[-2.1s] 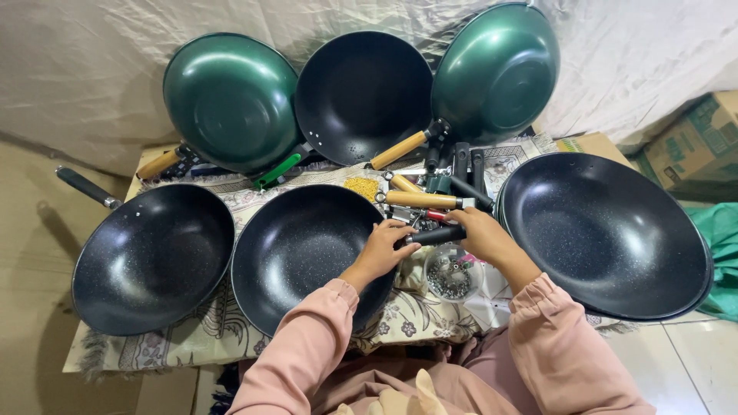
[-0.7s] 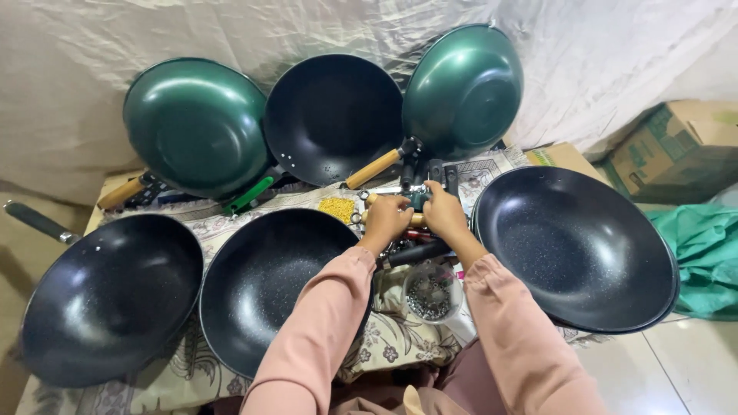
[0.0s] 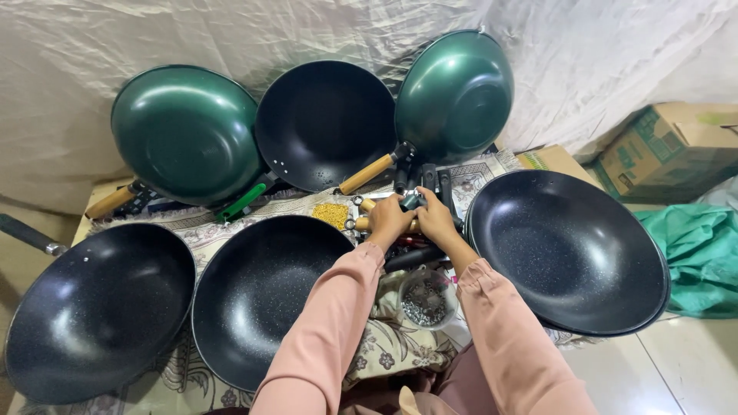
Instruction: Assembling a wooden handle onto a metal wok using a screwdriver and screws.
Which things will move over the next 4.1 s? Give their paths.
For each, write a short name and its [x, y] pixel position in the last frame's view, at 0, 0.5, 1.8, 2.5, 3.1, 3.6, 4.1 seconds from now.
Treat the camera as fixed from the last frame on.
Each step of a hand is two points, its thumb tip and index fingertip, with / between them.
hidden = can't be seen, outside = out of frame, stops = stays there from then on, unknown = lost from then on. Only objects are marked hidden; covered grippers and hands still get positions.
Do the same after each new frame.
green handle end cap with long eye bolt: [411, 202] [413, 195] [394, 272] [386, 272] [414, 245] [441, 232] [470, 216]
left hand: [412, 215]/[402, 202] [411, 210]/[410, 188] [383, 281]/[388, 258] [372, 278]/[373, 264] [399, 255]/[405, 241] [420, 251]/[423, 233] [387, 274]/[374, 262]
right hand: [419, 209]/[418, 189] [423, 207]/[421, 175] [409, 249]/[407, 249] [403, 268]/[400, 254] [431, 220]/[425, 219] [463, 207]/[448, 211] [497, 196]/[481, 199]

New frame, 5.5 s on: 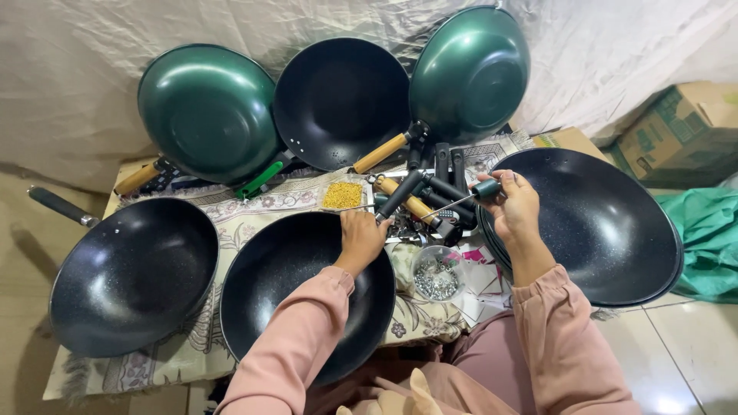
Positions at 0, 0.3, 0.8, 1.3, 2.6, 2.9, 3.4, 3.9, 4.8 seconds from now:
black speckled wok with black handle: [307, 297] [307, 305] [307, 309] [305, 310] [302, 313] stops
green handle end cap with long eye bolt: [485, 189] [483, 169] [474, 159] [471, 161] [427, 177] [427, 177] [427, 179] [424, 179] [418, 183]
left hand: [393, 221]/[372, 226] [392, 225]/[369, 225] [397, 216]/[383, 211] [397, 219]/[384, 213] [394, 221]/[382, 216] [396, 222]/[383, 217] [395, 221]/[382, 216] [396, 222]/[383, 217] [422, 200]/[405, 186]
right hand: [514, 169]/[499, 172] [514, 153]/[500, 153] [502, 141]/[491, 141] [499, 143]/[488, 141] [419, 177]/[425, 159] [417, 175]/[432, 158] [423, 173]/[434, 163] stops

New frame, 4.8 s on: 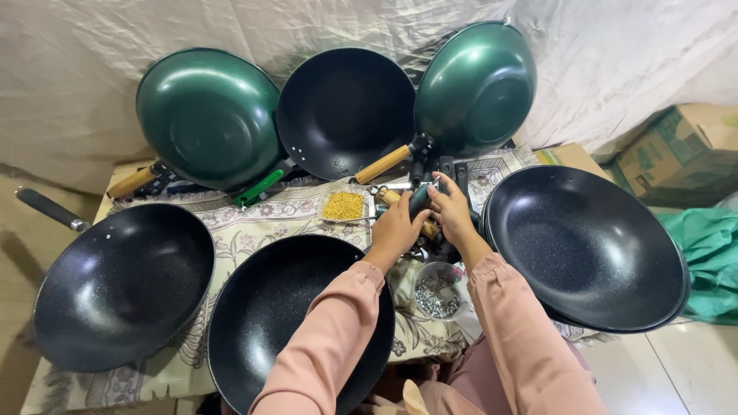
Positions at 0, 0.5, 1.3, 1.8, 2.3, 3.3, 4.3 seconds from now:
right hand: [429, 184]/[436, 172] [438, 181]/[432, 175] stops

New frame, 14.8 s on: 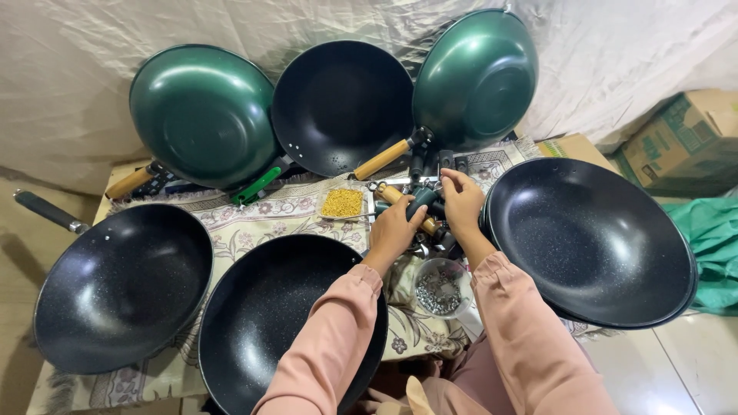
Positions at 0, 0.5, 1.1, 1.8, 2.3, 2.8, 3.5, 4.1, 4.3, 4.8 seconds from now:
left hand: [425, 208]/[414, 203] [424, 208]/[414, 203] [422, 208]/[414, 202] [387, 238]/[377, 241] [389, 246]/[376, 242] stops

